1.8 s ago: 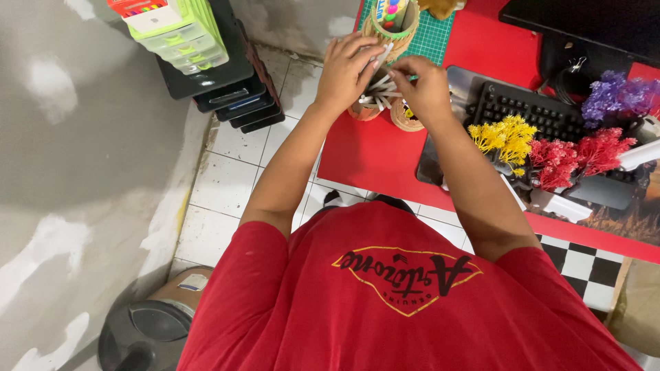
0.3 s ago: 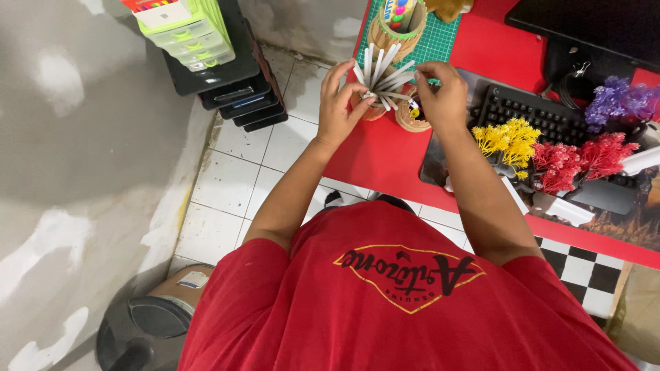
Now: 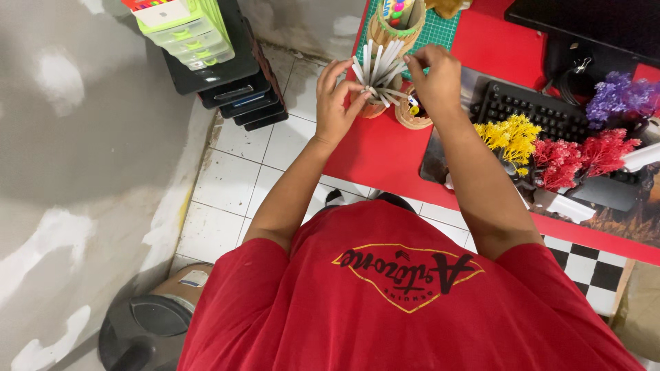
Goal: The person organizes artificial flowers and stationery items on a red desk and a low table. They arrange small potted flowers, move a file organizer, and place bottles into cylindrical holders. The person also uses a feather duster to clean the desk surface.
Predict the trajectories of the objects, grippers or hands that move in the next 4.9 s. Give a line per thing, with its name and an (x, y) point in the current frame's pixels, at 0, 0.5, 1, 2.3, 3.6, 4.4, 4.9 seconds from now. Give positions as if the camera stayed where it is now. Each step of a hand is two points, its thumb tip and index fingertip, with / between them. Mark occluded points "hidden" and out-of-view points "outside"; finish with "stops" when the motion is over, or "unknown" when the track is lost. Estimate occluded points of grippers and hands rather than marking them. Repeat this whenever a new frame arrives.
round wooden pen holder: (412, 110) (412, 110) (412, 110) (412, 110) (412, 110) (433, 106) (428, 103)
left hand: (368, 94)/(358, 91) (366, 93)/(357, 86) (363, 94)/(362, 84) (367, 92)/(368, 76) (350, 89)/(349, 74) (351, 127)/(347, 108) (360, 128)/(350, 107)
right hand: (407, 57)/(417, 60) (423, 72)/(426, 68) (372, 92)/(371, 83) (408, 101)/(406, 88) (433, 91)/(435, 76) (406, 125)/(470, 89) (409, 122)/(467, 85)

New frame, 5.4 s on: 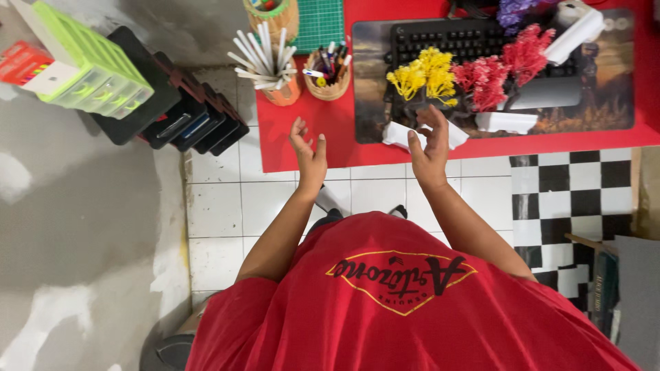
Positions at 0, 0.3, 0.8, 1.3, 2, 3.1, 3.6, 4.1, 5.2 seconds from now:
purple artificial tree in white pot: (540, 21) (540, 21) (540, 21) (540, 21) (546, 11) (634, 38) (639, 41) (638, 41) (630, 70)
left hand: (322, 136)/(300, 119) (419, 149)/(408, 127) (525, 145)/(531, 136) (565, 63)/(573, 55) (575, 42)/(581, 34) (642, 61)/(632, 58) (647, 50)/(645, 53) (641, 49)/(636, 54) (568, 65)/(569, 60)
right hand: (411, 133)/(431, 106) (510, 165)/(527, 146) (575, 200)/(588, 186) (583, 128)/(590, 115) (576, 46)/(597, 16) (649, 101)/outside (651, 107)/outside outside (608, 101)/(623, 82)

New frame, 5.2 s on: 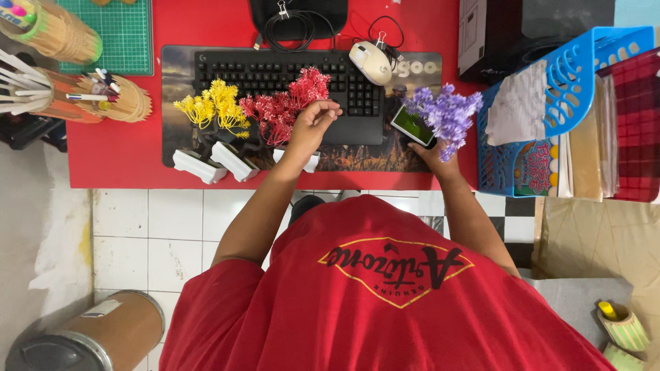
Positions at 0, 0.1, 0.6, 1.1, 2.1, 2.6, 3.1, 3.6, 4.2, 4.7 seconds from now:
purple artificial tree in white pot: (436, 117) (433, 123) (416, 126) (392, 127) (473, 69) outside outside outside outside outside
left hand: (333, 113)/(337, 108) (338, 115)/(342, 111) (382, 125)/(381, 100) (381, 119)/(375, 116) (401, 122)/(415, 58) (529, 19)/outside outside outside outside outside
right hand: (411, 146)/(425, 129) (412, 146)/(425, 127) (398, 160)/(408, 135) (397, 159)/(406, 134) (436, 132)/(465, 82) (583, 40)/outside outside outside outside outside

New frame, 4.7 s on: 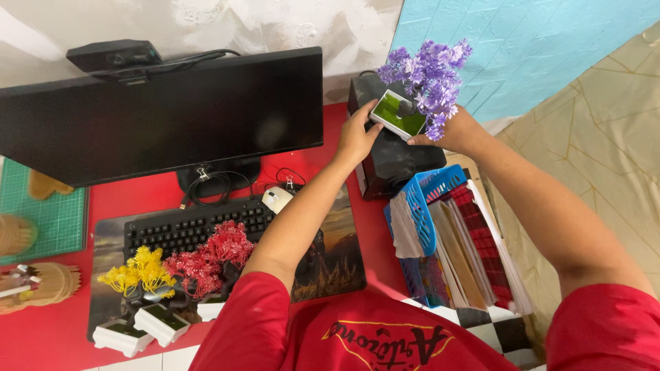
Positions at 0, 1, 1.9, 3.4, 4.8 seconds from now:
purple artificial tree in white pot: (417, 91) (384, 117) hidden hidden hidden
red artificial tree in white pot: (224, 263) (224, 263) (234, 263) (298, 246) (303, 251)
yellow artificial tree in white pot: (133, 294) (133, 294) (133, 294) (157, 282) (145, 289)
left hand: (382, 124)/(376, 99) (329, 171)/(329, 138) (133, 304)/(136, 288) (167, 322)/(145, 297) (155, 339)/(116, 298)
right hand: (411, 146)/(414, 106) (437, 156)/(435, 158) (229, 323)/(222, 300) (283, 292)/(284, 277) (239, 314)/(228, 306)

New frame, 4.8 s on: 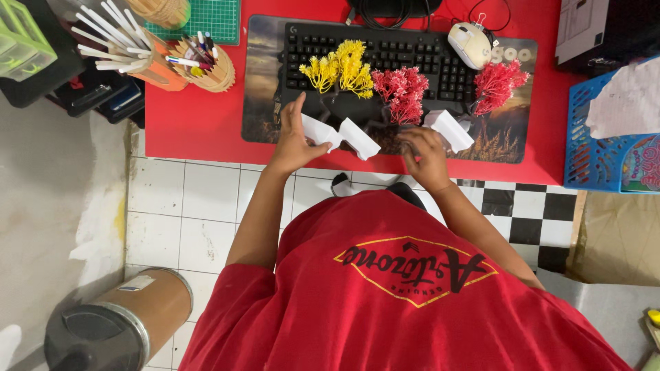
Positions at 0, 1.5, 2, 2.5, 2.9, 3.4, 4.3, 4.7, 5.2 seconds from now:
yellow artificial tree in white pot: (332, 91) (394, 66) (399, 78) (437, 55) (430, 56) stops
blue file organizer with books: (617, 129) (617, 129) (617, 129) (617, 129) (617, 129) (617, 129) (607, 104) (622, 135) (656, 218)
left hand: (330, 146)/(299, 94) (394, 89)/(394, 89) (393, 101)/(395, 102) (372, 96)/(375, 81) (402, 98)/(405, 78) (604, 143)/(624, 106) outside outside outside
right hand: (407, 147)/(402, 135) (404, 157)/(427, 119) (395, 153)/(406, 112) (424, 104)/(426, 96) (441, 98)/(443, 90) outside (592, 180)/(650, 174) (598, 199)/(653, 196) (606, 268)/(651, 277)

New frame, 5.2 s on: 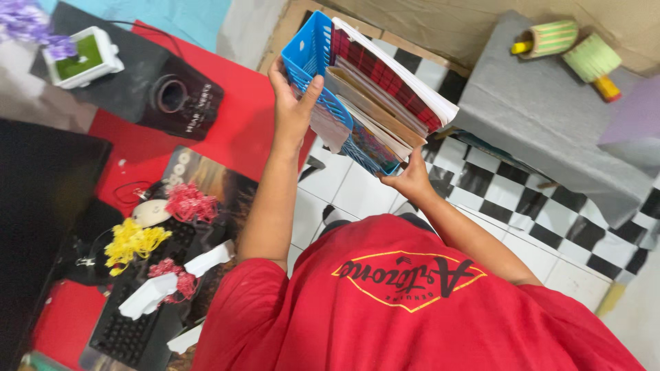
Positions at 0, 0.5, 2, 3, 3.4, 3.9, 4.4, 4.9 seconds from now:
blue file organizer with books: (361, 95) (548, 94) (634, 58) (596, 75) stops
purple and green accordion folder: (635, 124) (635, 124) (635, 124) (635, 124) (635, 124) outside outside outside
left hand: (319, 81)/(287, 53) (556, 54)/(524, 20) (604, 121)/(629, 106) (570, 130)/(587, 126) (569, 149)/(587, 146) (601, 146)/(626, 121) (599, 146)/(619, 117) (600, 148)/(623, 124)
right hand: (377, 174)/(402, 135) (524, 178)/(574, 148) (590, 125)/(620, 106) (564, 134)/(598, 116) (578, 141)/(611, 126) (647, 165)/outside (644, 165)/(655, 158) (648, 167)/(655, 161)

